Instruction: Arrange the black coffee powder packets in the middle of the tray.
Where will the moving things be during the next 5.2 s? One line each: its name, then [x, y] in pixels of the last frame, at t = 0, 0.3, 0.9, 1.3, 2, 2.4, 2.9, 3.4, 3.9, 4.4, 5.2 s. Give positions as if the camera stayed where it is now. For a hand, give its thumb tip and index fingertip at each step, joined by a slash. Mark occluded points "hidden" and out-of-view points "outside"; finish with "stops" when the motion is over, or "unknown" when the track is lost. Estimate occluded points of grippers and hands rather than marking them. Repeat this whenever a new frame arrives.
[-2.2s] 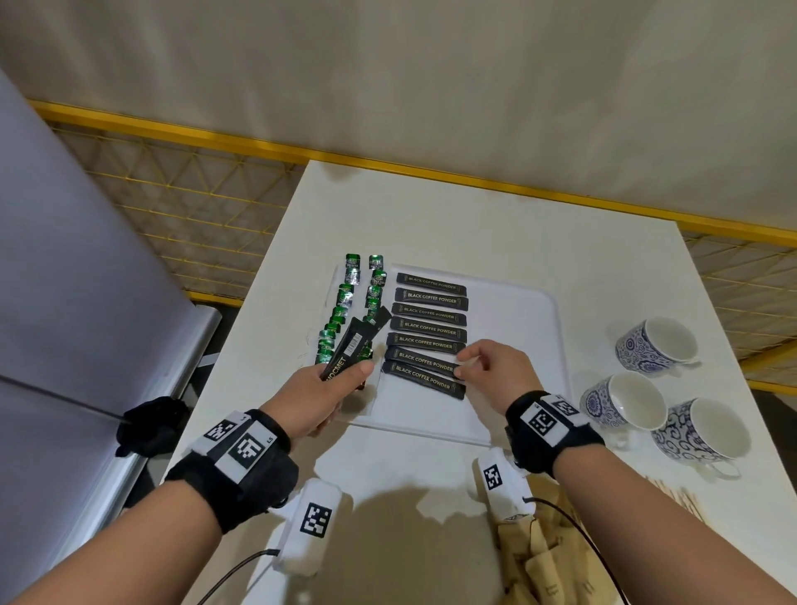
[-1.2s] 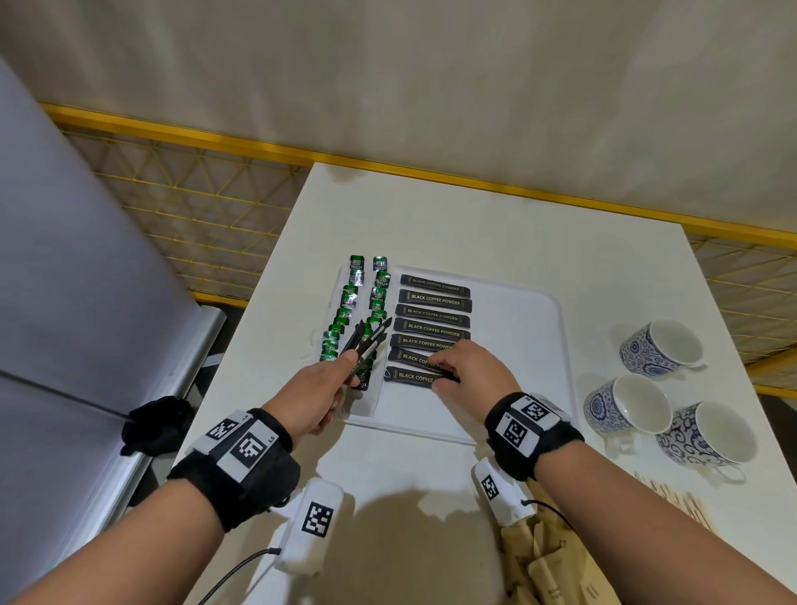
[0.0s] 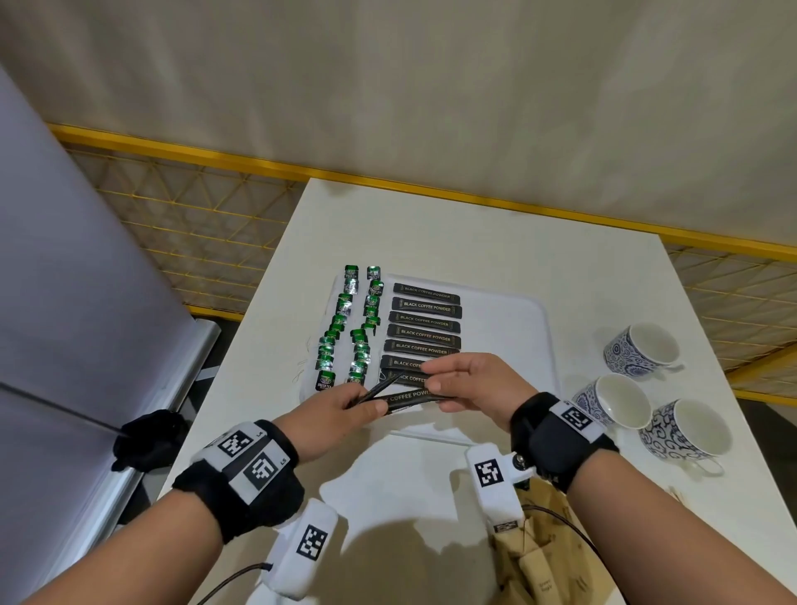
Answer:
black coffee powder packet: [411, 398] [430, 385] [407, 401] [414, 395] [410, 397] [409, 389] stops
black coffee powder packet: hidden hidden hidden hidden hidden hidden hidden [403, 397] [425, 402] [413, 408] hidden
black coffee powder packet: hidden hidden hidden hidden hidden hidden hidden [360, 365] [353, 359] [357, 369] [398, 407]
bunch of black coffee packets: [376, 390] [334, 362] [355, 360] [351, 361] [347, 360] [348, 360] [361, 359] hidden hidden hidden hidden
left hand: [385, 401]/[368, 414] [356, 376]/[345, 397] [369, 387]/[355, 394] [360, 381]/[353, 395] [356, 382]/[350, 395] [360, 381]/[352, 395] [359, 370]/[362, 400] [375, 395]/[379, 396] [359, 367]/[363, 394] [339, 377]/[359, 397] [378, 411]/[385, 413]
right hand: [427, 384]/[422, 367] [455, 385]/[455, 365] [429, 400]/[425, 397] [454, 394]/[443, 392] [428, 396]/[417, 395] [427, 387]/[418, 387] [424, 379]/[416, 378] [421, 385]/[412, 372] [452, 402]/[444, 399] [433, 410]/[425, 407] [412, 393]/[400, 387]

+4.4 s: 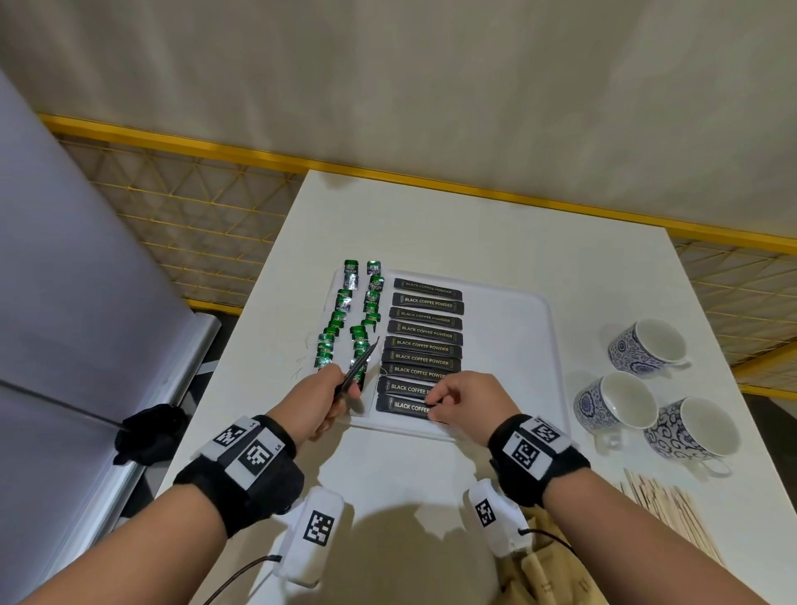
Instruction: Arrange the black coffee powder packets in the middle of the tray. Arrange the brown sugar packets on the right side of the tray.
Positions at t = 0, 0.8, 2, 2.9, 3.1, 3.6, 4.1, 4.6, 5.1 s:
black coffee powder packet: [356, 368] [398, 407] [421, 430] stops
bunch of brown sugar packets: [548, 568] [548, 568] [548, 568] [548, 568] [548, 568] [548, 568] [548, 568] outside outside
left hand: [338, 375]/[359, 396] [378, 411]/[385, 413] [387, 409]/[393, 401] [416, 412]/[424, 402] [416, 414]/[423, 405] [415, 412]/[421, 404] [438, 472]/[444, 475] outside/[507, 590] [546, 602]/[531, 567]
right hand: [434, 409]/[426, 406] [413, 392]/[401, 386] [446, 429]/[439, 422] [477, 418]/[464, 415] [470, 424]/[463, 414] [477, 407]/[467, 391] [561, 469]/[543, 465] outside/[591, 530] outside/[571, 515]

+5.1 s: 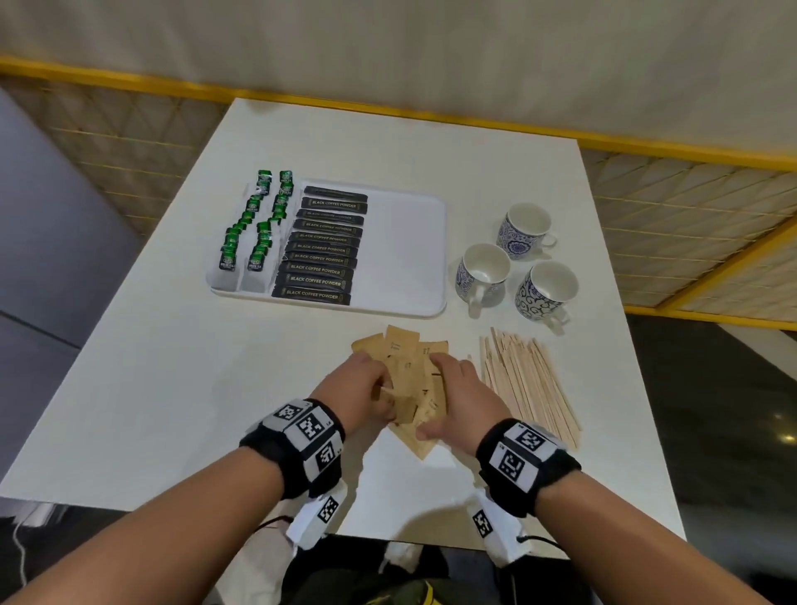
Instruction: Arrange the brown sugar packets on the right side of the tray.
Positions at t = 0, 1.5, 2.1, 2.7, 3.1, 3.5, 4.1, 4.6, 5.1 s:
bunch of brown sugar packets: [408, 384] [398, 389] [386, 365] [311, 337] [255, 315] [245, 264] [285, 206] [293, 206] [295, 201]
brown sugar packet: hidden hidden hidden [362, 306] [312, 291] [364, 241] [384, 213] [382, 208] [377, 198]
left hand: [396, 412]/[389, 389] [393, 399]/[381, 353] [382, 379]/[382, 359] [327, 340]/[330, 325] [282, 322]/[280, 311] [272, 272]/[271, 268] [301, 223]/[299, 219] [308, 224]/[306, 219] [312, 221]/[310, 215]
right hand: [415, 433]/[430, 354] [400, 402]/[410, 375] [397, 375]/[394, 366] [346, 316]/[340, 309] [313, 300]/[303, 295] [375, 242]/[370, 247] [393, 201]/[397, 192] [378, 205]/[382, 198] [379, 191]/[377, 187]

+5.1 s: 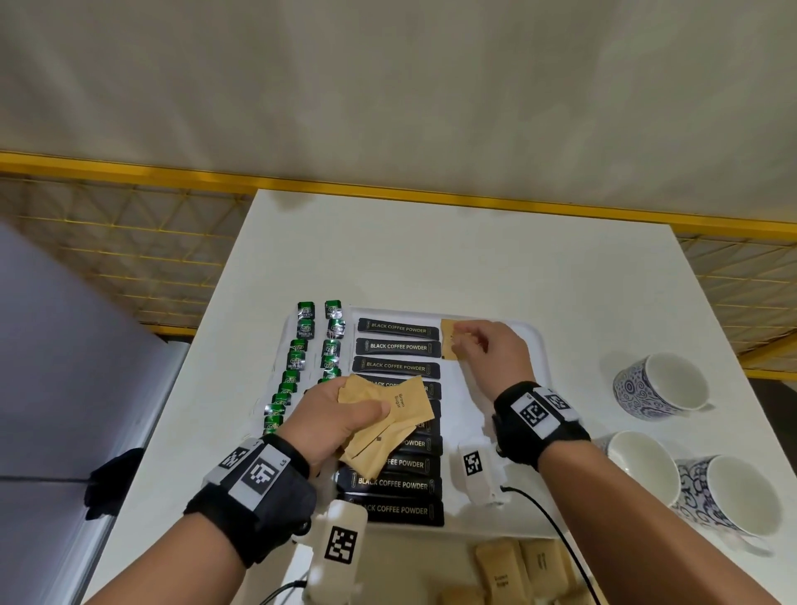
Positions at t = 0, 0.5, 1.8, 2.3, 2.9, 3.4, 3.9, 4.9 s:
bunch of brown sugar packets: [381, 420] [386, 432] [375, 414] [389, 419] [398, 434] [391, 463] [386, 458] [383, 441]
brown sugar packet: hidden [419, 411] [489, 343] stops
brown sugar packet: hidden hidden hidden hidden hidden [437, 460] [479, 401] [459, 379]
left hand: [387, 409]/[382, 395] [394, 418]/[389, 404] [383, 400]/[379, 385] [399, 401]/[395, 389] [410, 416]/[408, 400] [413, 449]/[406, 430] [403, 442]/[397, 423] [400, 427]/[393, 408]
right hand: [460, 335]/[455, 326] [429, 409]/[427, 402] [516, 325]/[502, 308] [494, 353]/[486, 339] [424, 427]/[421, 420] [454, 450]/[446, 440] [489, 395]/[494, 383] [474, 367]/[476, 359]

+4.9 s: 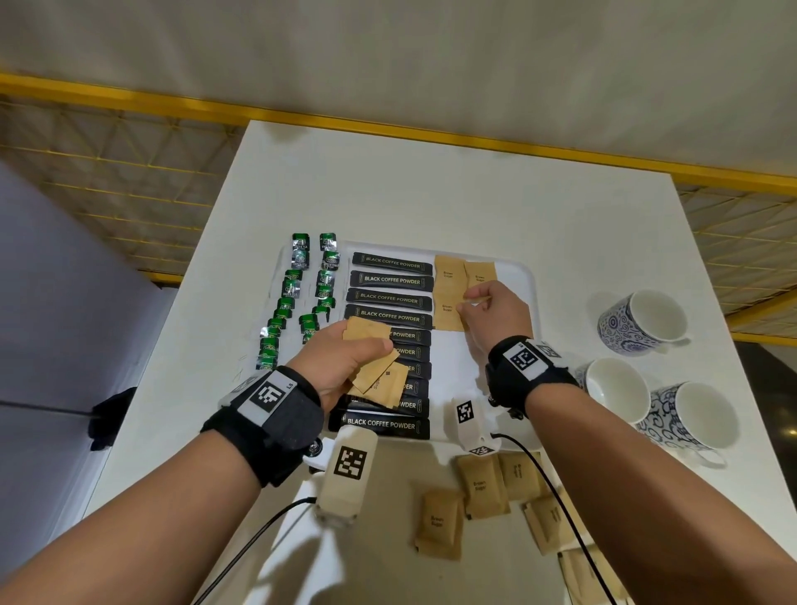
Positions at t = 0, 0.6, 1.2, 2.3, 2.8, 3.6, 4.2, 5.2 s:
brown sugar packet: hidden [403, 373] [413, 361] [482, 311] stops
brown sugar packet: hidden hidden hidden hidden hidden [409, 356] [458, 346] [450, 342]
left hand: [391, 348]/[385, 334] [397, 338]/[396, 326] [394, 351]/[393, 334] [387, 350]/[389, 336] [383, 350]/[386, 335] [407, 354]/[402, 333] [380, 373]/[393, 344] [384, 370]/[391, 346]
right hand: [466, 301]/[467, 294] [401, 370]/[399, 346] [422, 359]/[415, 349] [496, 306]/[505, 301] [510, 298]/[499, 276] [419, 336]/[414, 324] [473, 338]/[468, 318] [463, 327]/[471, 303]

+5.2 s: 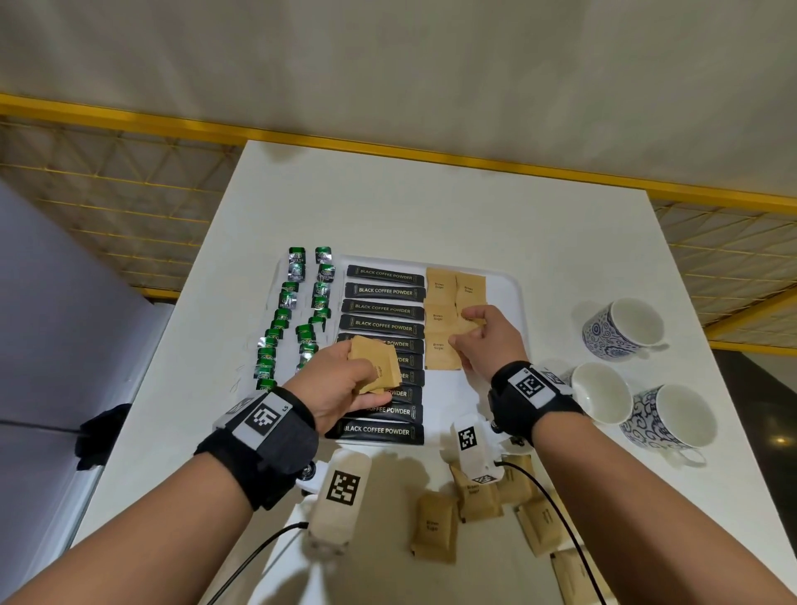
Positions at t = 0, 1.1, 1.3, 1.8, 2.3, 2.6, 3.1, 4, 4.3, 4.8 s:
brown sugar packet: hidden [366, 360] [373, 357] [382, 356] [408, 385] [406, 382] [456, 379] [443, 379] [443, 380] [444, 386]
left hand: [379, 377]/[386, 353] [369, 373]/[384, 347] [375, 375]/[384, 350] [384, 370]/[389, 350] [406, 391]/[415, 381] [397, 392]/[399, 361] [409, 404]/[416, 391] [433, 394]/[430, 381] [431, 393]/[432, 378] [434, 509]/[437, 482]
right hand: [454, 335]/[462, 313] [479, 353]/[473, 352] [496, 352]/[490, 349] [489, 345]/[489, 348] [420, 346]/[409, 330] [426, 370]/[415, 350] [471, 354]/[453, 351] [454, 373]/[455, 353] [460, 372]/[458, 352] [538, 485]/[524, 481]

